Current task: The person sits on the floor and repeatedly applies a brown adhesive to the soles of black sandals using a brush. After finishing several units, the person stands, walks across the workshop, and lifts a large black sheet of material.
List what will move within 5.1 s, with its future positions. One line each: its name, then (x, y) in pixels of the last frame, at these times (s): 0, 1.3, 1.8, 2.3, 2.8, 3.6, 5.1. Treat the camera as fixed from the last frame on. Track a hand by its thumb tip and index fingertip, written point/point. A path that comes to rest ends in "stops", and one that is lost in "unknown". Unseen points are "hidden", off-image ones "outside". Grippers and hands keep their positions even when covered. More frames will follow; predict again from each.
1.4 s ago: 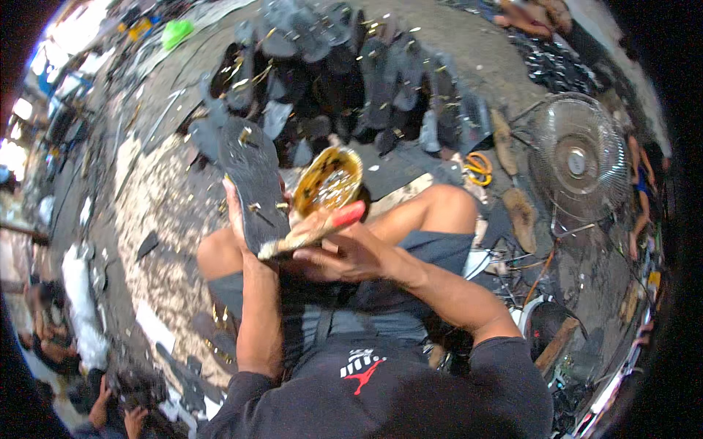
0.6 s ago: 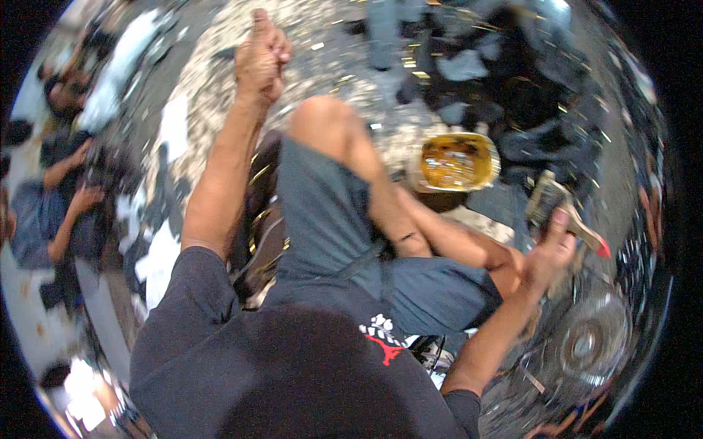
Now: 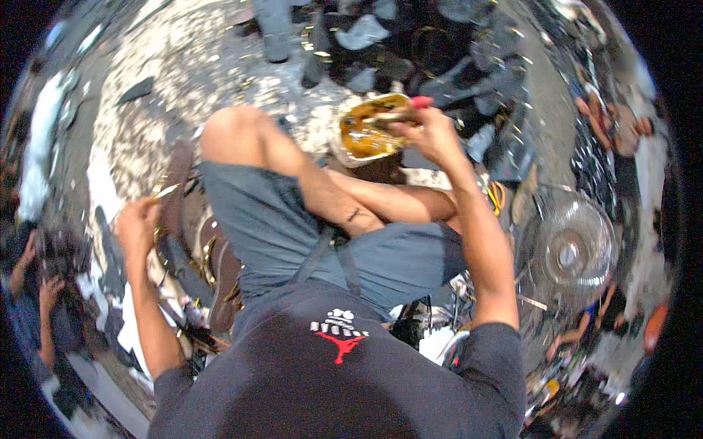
red-tipped glue brush: (395, 113) (343, 96) (360, 102) (376, 177) (346, 141) (362, 101) (430, 126)
black-soled sandal with gold straps: (176, 192) (274, 197) (273, 215) (254, 134) (290, 134) (290, 116) hidden
black-soled sandal with gold straps: hidden (169, 244) (169, 244) (169, 244) (169, 244) (169, 244) (143, 207)
left hand: (155, 209)/(151, 204) (188, 164)/(260, 120) (195, 169)/(269, 131) (208, 133)/(257, 106) (241, 120)/(281, 102) (242, 104)/(297, 91) (131, 234)/(129, 228)
right hand: (397, 125)/(401, 114) (299, 119)/(308, 85) (340, 118)/(352, 97) (335, 194)/(345, 159) (314, 164)/(325, 148) (331, 130)/(340, 106) (425, 122)/(419, 126)

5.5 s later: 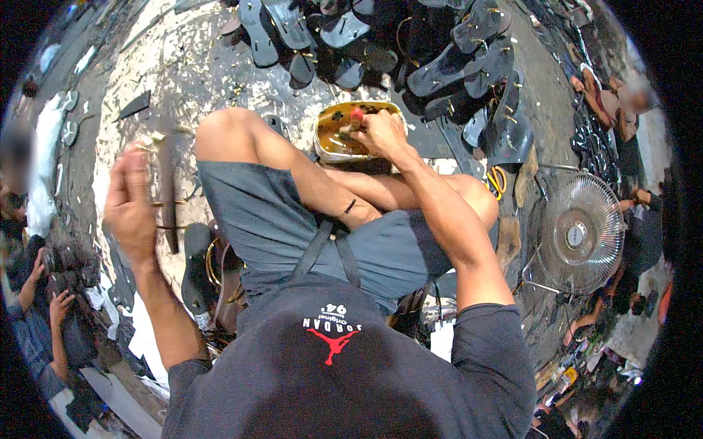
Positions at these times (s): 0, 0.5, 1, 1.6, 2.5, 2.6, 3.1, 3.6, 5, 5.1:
red-tipped glue brush: (354, 120) (520, 78) (325, 79) (446, 98) (322, 127) (334, 160) (334, 48) (339, 163) (463, 97) (460, 91)
black-soled sandal with gold straps: (166, 189) (223, 173) (265, 190) (271, 211) (262, 113) (253, 105) (288, 141) (250, 101) hidden hidden
left hand: (136, 167)/(134, 155) (250, 187)/(200, 131) (197, 173)/(254, 127) (225, 223)/(290, 188) (219, 101)/(281, 96) (214, 95)/(268, 83) (238, 102)/(284, 86) (220, 88)/(280, 83) (122, 206)/(123, 214) (137, 213)/(124, 222)
right hand: (355, 133)/(360, 121) (509, 83)/(510, 71) (294, 106)/(302, 79) (418, 93)/(414, 83) (292, 163)/(299, 137) (299, 178)/(301, 153) (294, 117)/(295, 84) (302, 178)/(306, 151) (460, 97)/(457, 94) (456, 94)/(454, 91)

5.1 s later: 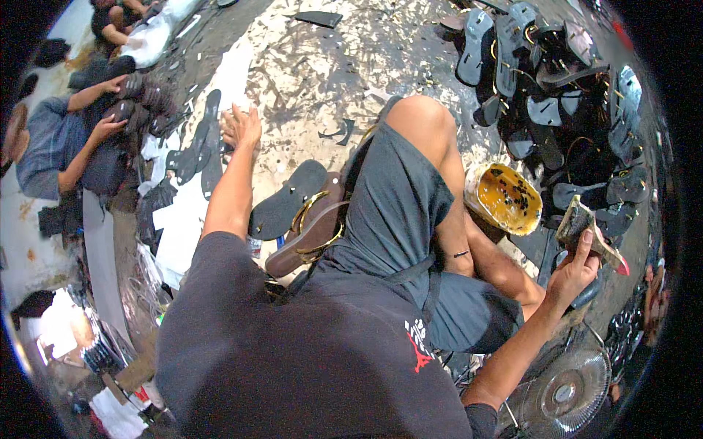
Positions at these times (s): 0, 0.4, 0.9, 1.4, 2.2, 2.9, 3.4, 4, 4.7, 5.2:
red-tipped glue brush: (591, 235) (594, 236) (589, 220) (506, 187) (615, 262) (547, 213) (524, 185) (593, 245) (554, 183) (544, 225)
black-soled sandal with gold straps: (366, 143) (366, 143) (352, 159) (333, 117) (568, 237) (580, 284) (538, 299) (553, 220) (569, 237) (586, 205)
left hand: (255, 108)/(234, 106) (262, 149)/(246, 130) (337, 135)/(332, 132) (254, 92)/(265, 73) (451, 159)/(445, 104) (449, 122)/(495, 129) (397, 181)/(455, 207) (446, 124)/(479, 142) (488, 118)/(526, 147) (497, 99)/(533, 131)
right hand: (588, 236)/(587, 230) (592, 235)/(587, 241) (591, 217)/(585, 210) (504, 194)/(510, 189) (617, 261)/(620, 251) (520, 210)/(545, 197) (516, 193)/(521, 188) (579, 242)/(584, 235) (530, 196)/(546, 185) (520, 222)/(538, 214)

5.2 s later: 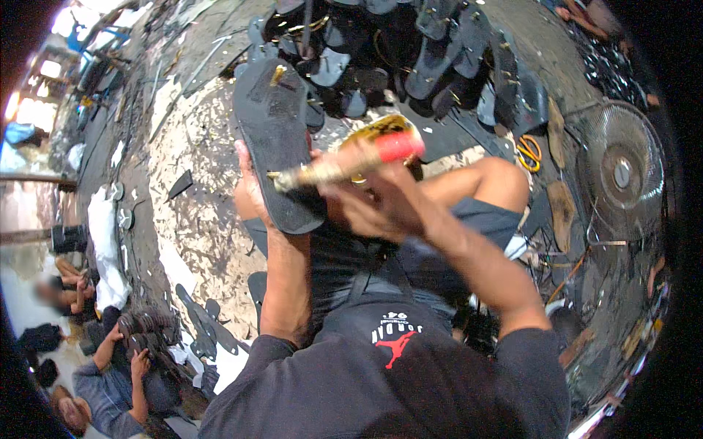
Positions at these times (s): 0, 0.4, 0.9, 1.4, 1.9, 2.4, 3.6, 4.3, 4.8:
red-tipped glue brush: (346, 164) (322, 165) (464, 89) (528, 119) (563, 151) (474, 68) (397, 107) (320, 121) (412, 109)
black-soled sandal with gold straps: (278, 145) (254, 136) (212, 181) (280, 5) hidden hidden hidden hidden hidden
black-soled sandal with gold straps: (293, 311) (293, 311) (293, 311) (293, 311) (293, 311) (293, 311) (259, 230) (316, 224) (321, 241)
left hand: (243, 146)/(286, 122) (219, 140)/(256, 114) (192, 196)/(208, 182) (272, 56)/(270, 47) (381, 35)/(384, 36) (282, 317)/(253, 306) (264, 239)/(237, 223) (242, 217)/(281, 175) (254, 249)/(312, 203)
right hand: (326, 188)/(323, 169) (303, 182)/(293, 166) (447, 84)/(446, 71) (520, 113)/(512, 109) (561, 149)/(558, 143) (472, 65)/(465, 63) (399, 126)/(397, 115) (301, 154)/(299, 132) (381, 129)/(382, 110)

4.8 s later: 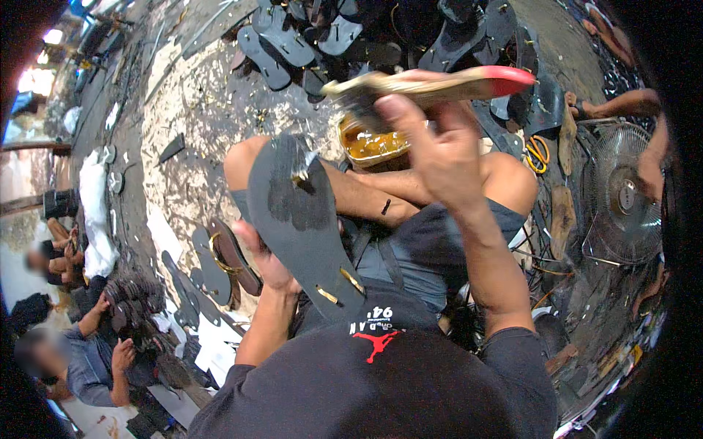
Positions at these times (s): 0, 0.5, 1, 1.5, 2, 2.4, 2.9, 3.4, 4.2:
red-tipped glue brush: (423, 90) (353, 145) (314, 90) (350, 187) (420, 172) (620, 211) (545, 99) (398, 105) (416, 79)
black-soled sandal with gold straps: (304, 228) (274, 155) (313, 164) (268, 127) (354, 93) (524, 61) hidden hidden hidden
black-soled sandal with gold straps: (234, 257) (234, 257) (234, 257) (234, 257) (234, 257) (234, 257) (234, 257) (218, 248) (279, 186)
left hand: (233, 228)/(301, 181) (221, 150)/(270, 120) (255, 131)/(298, 105) (227, 116)/(284, 95) (312, 64)/(357, 65) (489, 32)/(499, 43) (132, 171)/(155, 186) (207, 239)/(199, 235) (230, 149)/(266, 129)
right hand: (384, 108)/(388, 87) (319, 175)/(316, 150) (302, 149)/(297, 131) (319, 197)/(316, 176) (400, 193)/(395, 170) (618, 219)/(626, 198) (546, 97)/(541, 86) (400, 116)/(404, 107) (388, 98)/(392, 75)

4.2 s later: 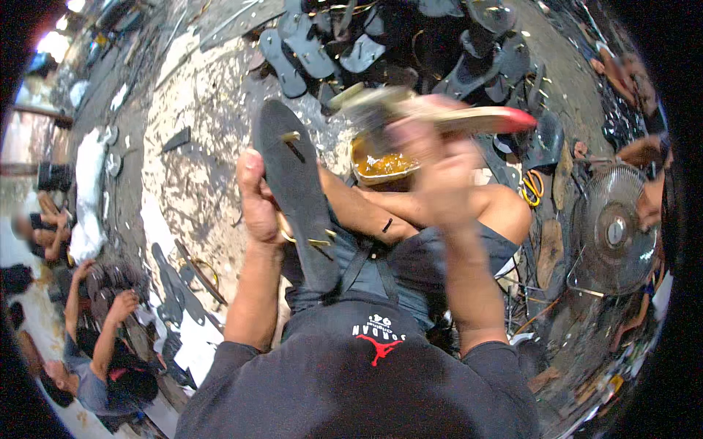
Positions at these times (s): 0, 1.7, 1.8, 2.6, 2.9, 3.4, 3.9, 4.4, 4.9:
red-tipped glue brush: (428, 114) (450, 118) (421, 141) (389, 91) (381, 88) (505, 102) (521, 127) (538, 163) (398, 83)
black-soled sandal with gold straps: (295, 195) (301, 133) (304, 129) (339, 130) (310, 117) (219, 138) outside outside hidden
left hand: (246, 155)/(281, 140) (262, 125)/(304, 111) (263, 121)/(307, 102) (284, 110)/(334, 95) (258, 104)/(305, 86) (190, 144)/(218, 138) (243, 12)/(255, 16) outside (200, 253)/(178, 254)
right hand: (403, 128)/(408, 107) (425, 139)/(428, 124) (397, 156)/(400, 138) (356, 139)/(355, 115) (351, 128)/(354, 110) (486, 95)/(482, 84) (513, 123)/(510, 118) (528, 155)/(528, 150) (385, 90)/(376, 91)

